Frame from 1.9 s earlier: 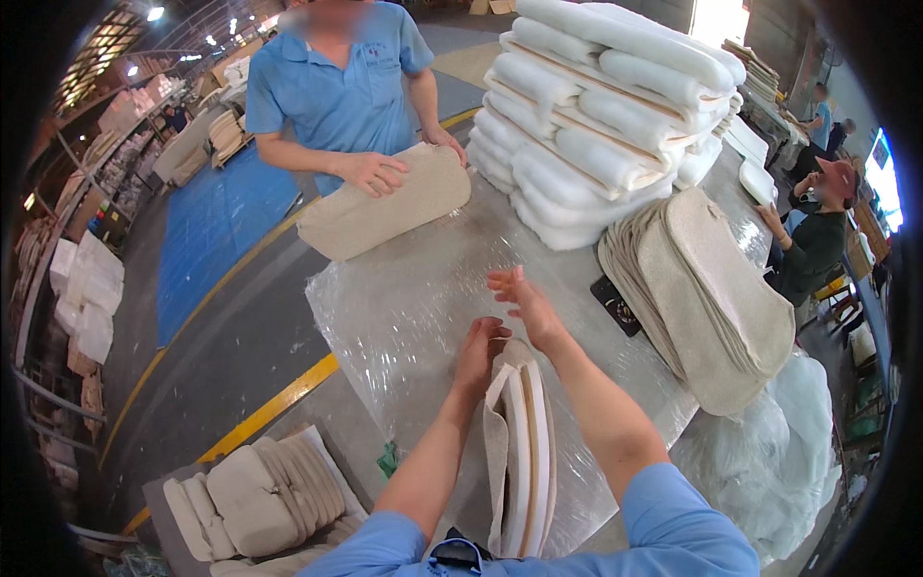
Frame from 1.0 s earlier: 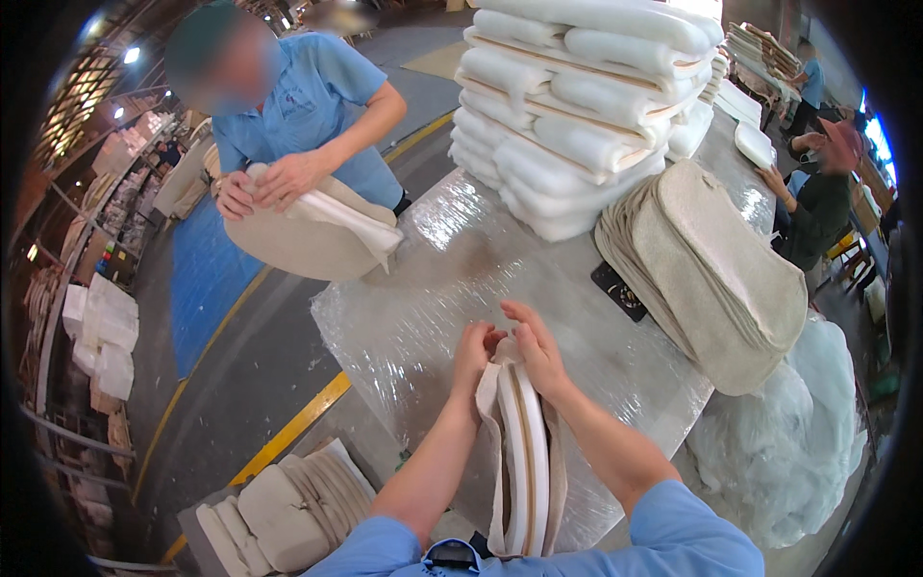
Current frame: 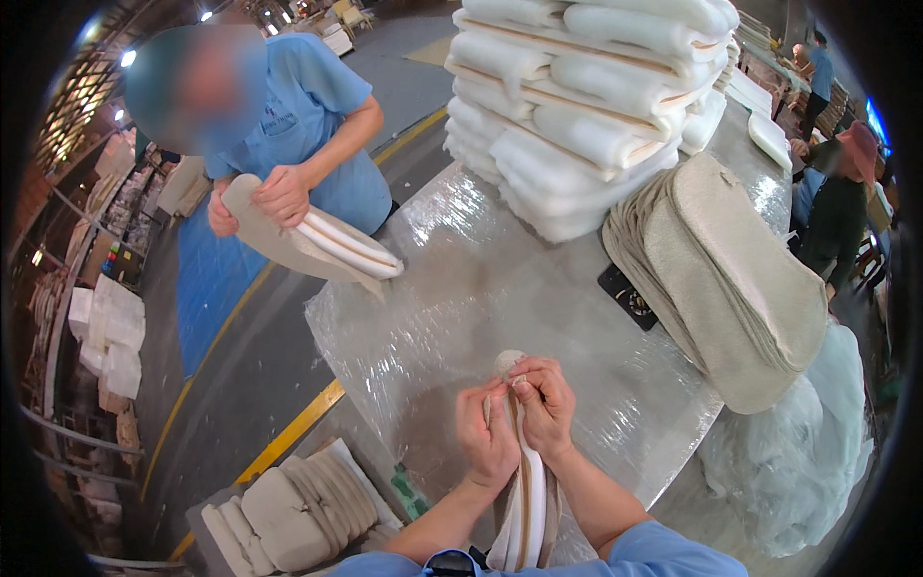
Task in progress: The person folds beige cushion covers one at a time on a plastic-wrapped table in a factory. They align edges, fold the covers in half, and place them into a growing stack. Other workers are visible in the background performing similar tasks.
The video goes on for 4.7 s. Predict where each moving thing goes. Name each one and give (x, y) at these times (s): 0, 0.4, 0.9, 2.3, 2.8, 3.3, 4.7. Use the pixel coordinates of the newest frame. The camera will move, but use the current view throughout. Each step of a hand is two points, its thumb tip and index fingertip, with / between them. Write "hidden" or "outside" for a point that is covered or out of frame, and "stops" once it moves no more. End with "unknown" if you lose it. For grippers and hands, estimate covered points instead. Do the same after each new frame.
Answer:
beige covered cushion panel: (524, 469) (520, 470) (517, 468) (526, 466) (539, 469) (538, 472) (547, 496)
left hand: (498, 396)/(504, 385) (493, 394)/(494, 388) (504, 395)/(488, 346) (515, 326)/(538, 333) (520, 328)/(548, 335) (527, 327)/(553, 336) (547, 384)/(565, 374)
right hand: (515, 382)/(518, 385) (512, 387)/(503, 359) (513, 382)/(511, 356) (526, 380)/(521, 359) (537, 360)/(537, 354) (544, 373)/(552, 364) (563, 388)/(562, 381)

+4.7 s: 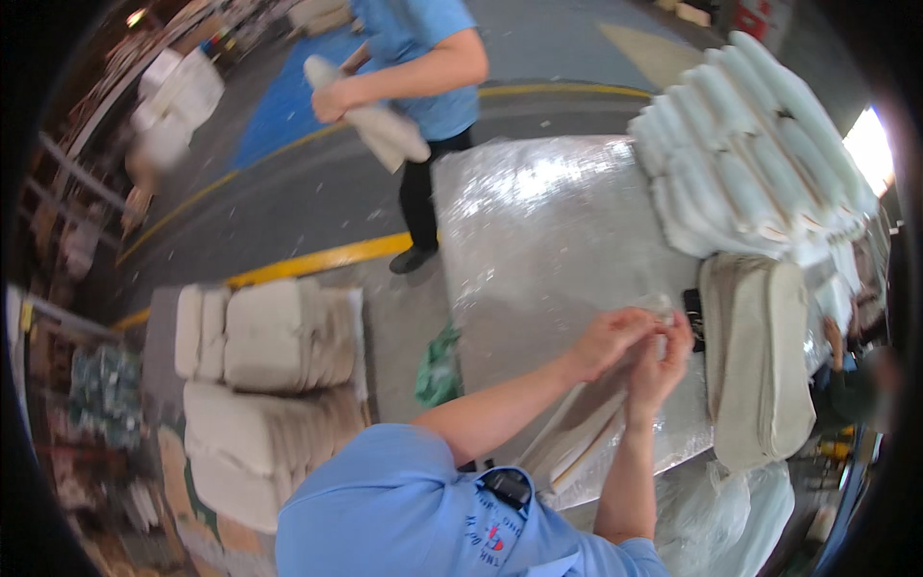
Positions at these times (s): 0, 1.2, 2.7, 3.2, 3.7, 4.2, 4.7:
beige covered cushion panel: (588, 415) (594, 396) (587, 388) (584, 427) (561, 423) (541, 447) (522, 469)
left hand: (646, 321)/(658, 323) (434, 367)/(426, 369) (638, 303)/(638, 295) (506, 391)/(500, 380) (431, 338)/(463, 345) (434, 373)/(461, 394) (464, 400)/(461, 403)
right hand: (651, 332)/(653, 327) (656, 335)/(685, 320) (651, 290)/(648, 288) (691, 386)/(692, 379) (676, 453)/(654, 440) (636, 484)/(619, 471) (593, 455)/(604, 453)

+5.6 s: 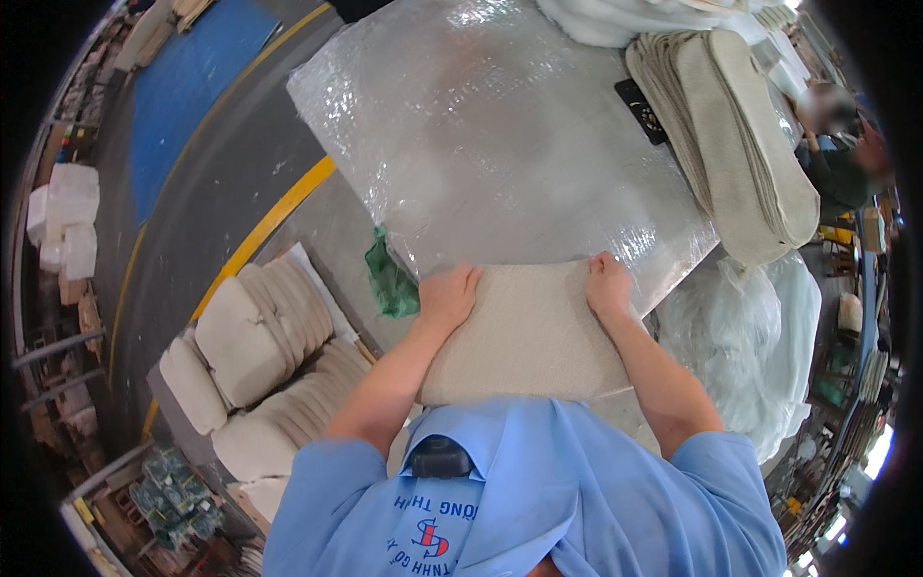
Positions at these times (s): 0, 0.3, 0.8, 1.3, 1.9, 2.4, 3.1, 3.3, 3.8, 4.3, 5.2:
beige covered cushion panel: (525, 332) (495, 346) (502, 328) (584, 320) (546, 325) (518, 343) (377, 415) (273, 524) (237, 526) (264, 493) (245, 528)
left hand: (480, 271)/(469, 276) (388, 285)/(386, 281) (436, 307)/(445, 293) (628, 191)/(633, 170) (572, 279)/(569, 288) (461, 351)/(445, 334) (322, 401)/(321, 366) (310, 478)/(245, 442) (246, 534)/(240, 516) (286, 521)/(293, 501) (270, 520)/(265, 509)
right hand: (591, 258)/(594, 263) (540, 315)/(533, 285) (485, 298)/(472, 255) (654, 244)/(613, 197) (641, 255)/(604, 246) (632, 253)/(619, 245) (493, 318)/(495, 245) (310, 504)/(207, 443) (212, 569)/outside outside outside

